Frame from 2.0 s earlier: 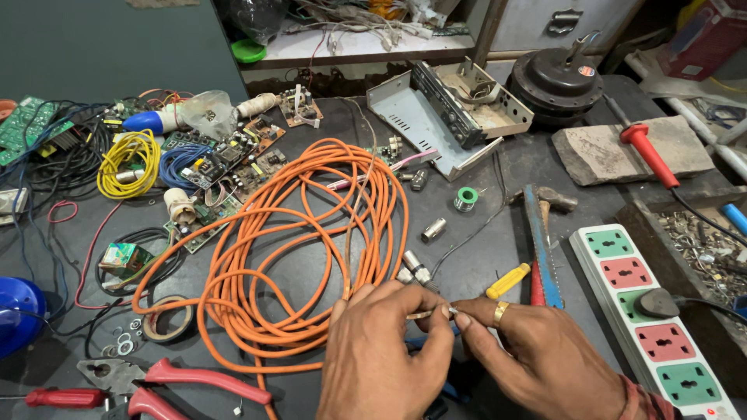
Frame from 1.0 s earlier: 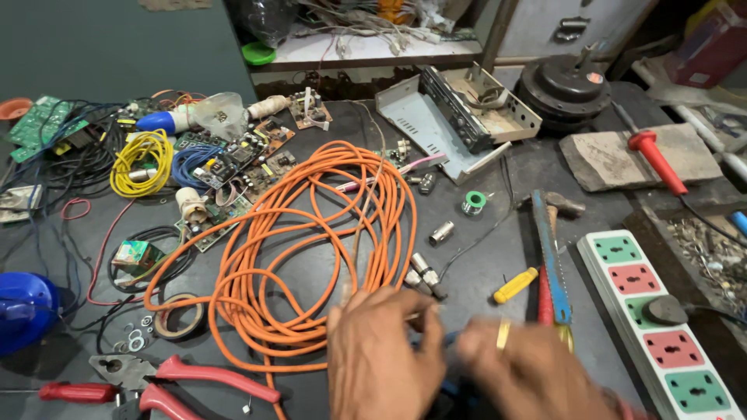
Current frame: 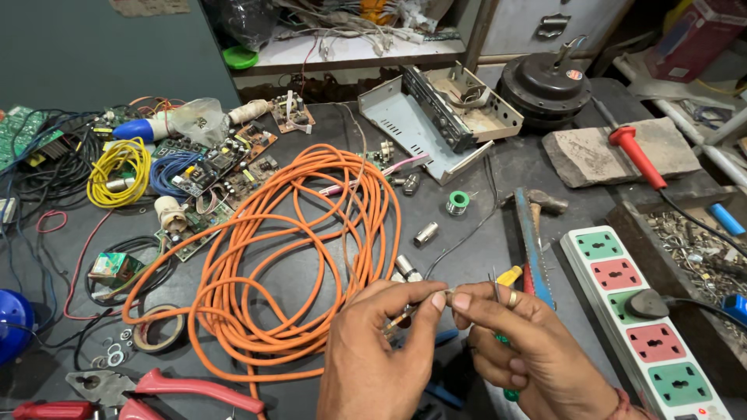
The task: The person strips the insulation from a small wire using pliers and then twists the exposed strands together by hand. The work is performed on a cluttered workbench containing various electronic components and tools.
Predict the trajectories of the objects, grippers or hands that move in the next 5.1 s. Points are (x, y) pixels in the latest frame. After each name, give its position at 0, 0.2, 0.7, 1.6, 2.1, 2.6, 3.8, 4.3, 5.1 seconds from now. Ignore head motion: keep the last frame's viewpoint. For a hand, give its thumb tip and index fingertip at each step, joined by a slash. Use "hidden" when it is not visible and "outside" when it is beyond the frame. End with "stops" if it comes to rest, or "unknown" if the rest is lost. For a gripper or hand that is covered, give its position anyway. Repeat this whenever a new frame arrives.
thin copper-coloured wire: (400, 318) (403, 322) (418, 320) (402, 313) (405, 317) (407, 320) (406, 323) (398, 326) (405, 319)
left hand: (436, 300)/(439, 284) (437, 306)/(442, 288) (450, 307)/(442, 305) (435, 298)/(430, 305) (440, 299)/(428, 298) (438, 309)/(434, 311) (433, 315)/(437, 309) (435, 304)/(429, 295) (444, 304)/(436, 296)
right hand: (467, 301)/(464, 317) (474, 300)/(471, 314) (468, 315)/(471, 316) (482, 318)/(461, 302) (469, 326)/(446, 296) (467, 327)/(457, 298) (466, 308)/(472, 352) (436, 380)/(459, 390) (474, 313)/(466, 317)

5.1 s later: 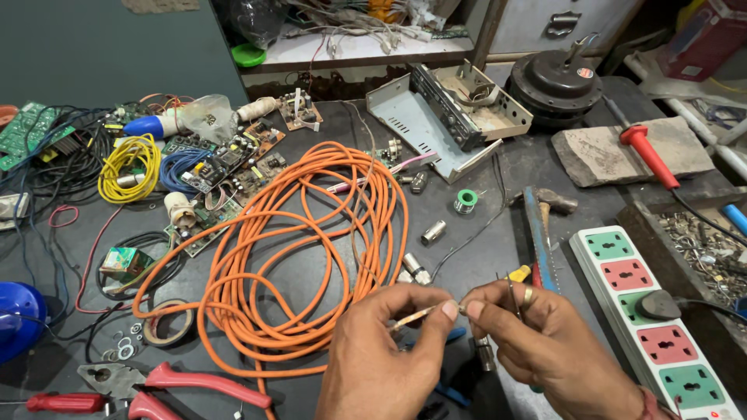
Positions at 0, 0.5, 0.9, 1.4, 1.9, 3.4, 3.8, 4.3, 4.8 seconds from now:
thin copper-coloured wire: (413, 316) (431, 282) (431, 281) (421, 286) (394, 279) (436, 272) stops
right hand: (482, 311)/(474, 315) (481, 301)/(472, 315) (471, 308)/(464, 297) (468, 318)/(466, 306) (467, 312)/(462, 303) (480, 309)/(475, 297) (472, 311)/(471, 296) (470, 306)/(469, 295) (475, 314)/(474, 311)

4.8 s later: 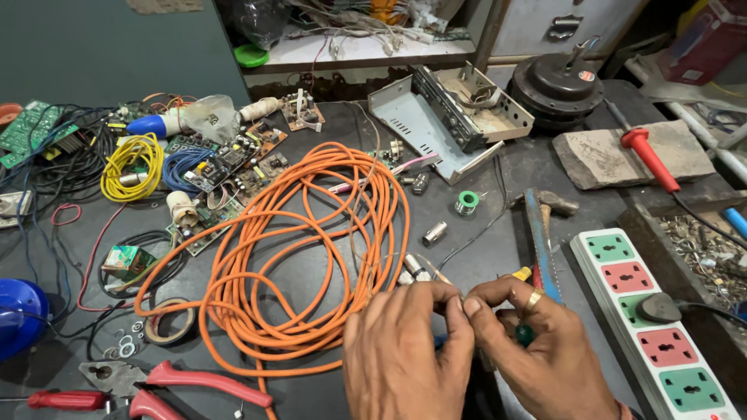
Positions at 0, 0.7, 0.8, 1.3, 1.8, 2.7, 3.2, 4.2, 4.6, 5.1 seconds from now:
thin copper-coloured wire: (440, 276) (437, 272) (439, 269) (434, 299) (436, 304) (422, 307) stops
left hand: (458, 303)/(444, 298) (453, 303)/(446, 295) (452, 297)/(451, 290) (459, 303)/(452, 287) (462, 305)/(457, 284) (455, 298)/(450, 295) (457, 299)/(455, 294) (456, 297)/(454, 293) (455, 303)/(459, 296) (454, 298)/(449, 297)
right hand: (476, 316)/(474, 312) (474, 307)/(465, 303) (481, 303)/(475, 299) (492, 300)/(479, 312) (500, 302)/(483, 309) (480, 320)/(462, 300) (480, 322)/(471, 298) stops

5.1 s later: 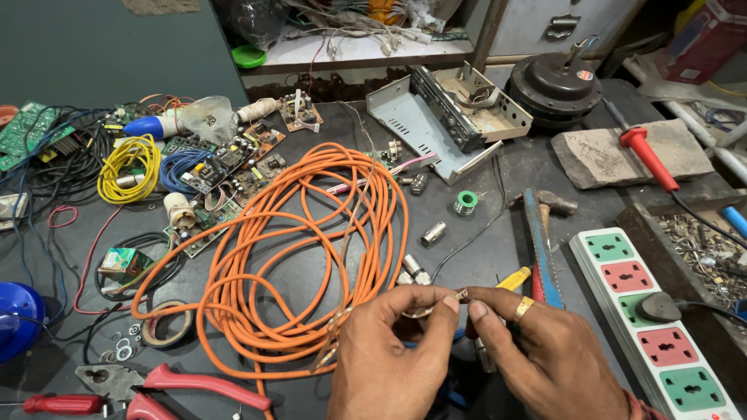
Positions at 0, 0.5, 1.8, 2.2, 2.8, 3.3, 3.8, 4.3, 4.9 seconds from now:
right hand: (479, 317)/(471, 294) (479, 317)/(469, 297) (474, 318)/(464, 302) (474, 318)/(463, 301) (477, 322)/(467, 298) (475, 321)/(469, 302) (478, 322)/(474, 313) (476, 321)/(472, 310) (476, 323)/(470, 308)

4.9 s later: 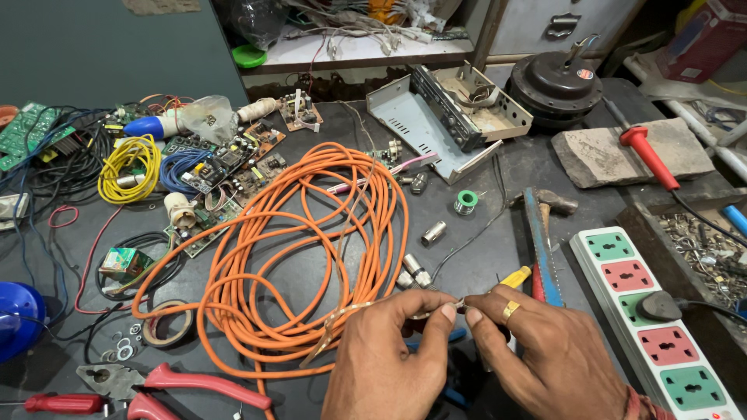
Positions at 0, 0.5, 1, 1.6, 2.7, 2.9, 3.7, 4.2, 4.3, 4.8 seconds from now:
thin copper-coloured wire: (421, 315) (422, 318) (417, 322) (419, 325) (410, 310) (414, 310) (421, 312) (435, 284) (437, 281) (430, 272)
left hand: (447, 310)/(448, 298) (450, 312)/(448, 301) (440, 319)/(444, 310) (449, 320)/(451, 317) (441, 302)/(442, 302) (446, 306)/(450, 299) (449, 297)/(447, 288) stops
right hand: (477, 322)/(470, 307) (474, 324)/(475, 316) (464, 332)/(478, 336) (486, 356)/(496, 357) (483, 305)/(468, 316) (485, 302)/(474, 315) (477, 305)/(466, 312) (477, 307)/(470, 300) stops

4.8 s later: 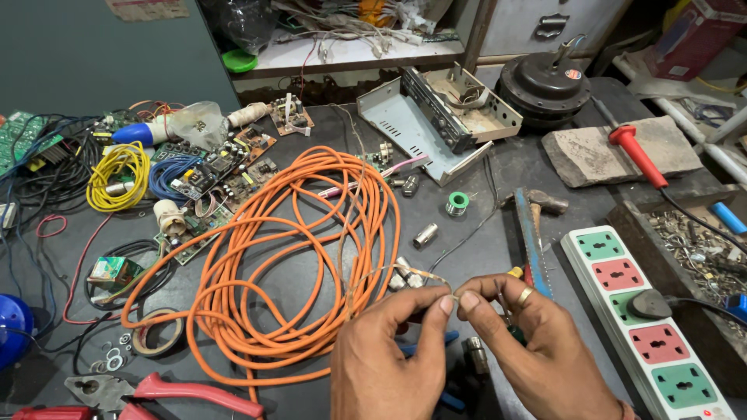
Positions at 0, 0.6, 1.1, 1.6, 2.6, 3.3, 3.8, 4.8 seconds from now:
thin copper-coloured wire: (423, 274) (426, 287) (405, 290) (424, 287) (427, 318) (416, 317) stops
right hand: (470, 307)/(463, 298) (472, 317)/(469, 311) (477, 312)/(474, 305) (475, 301)/(469, 311) (480, 299)/(468, 318) (469, 322)/(457, 305) (469, 323)/(460, 304) (468, 321)/(457, 296)

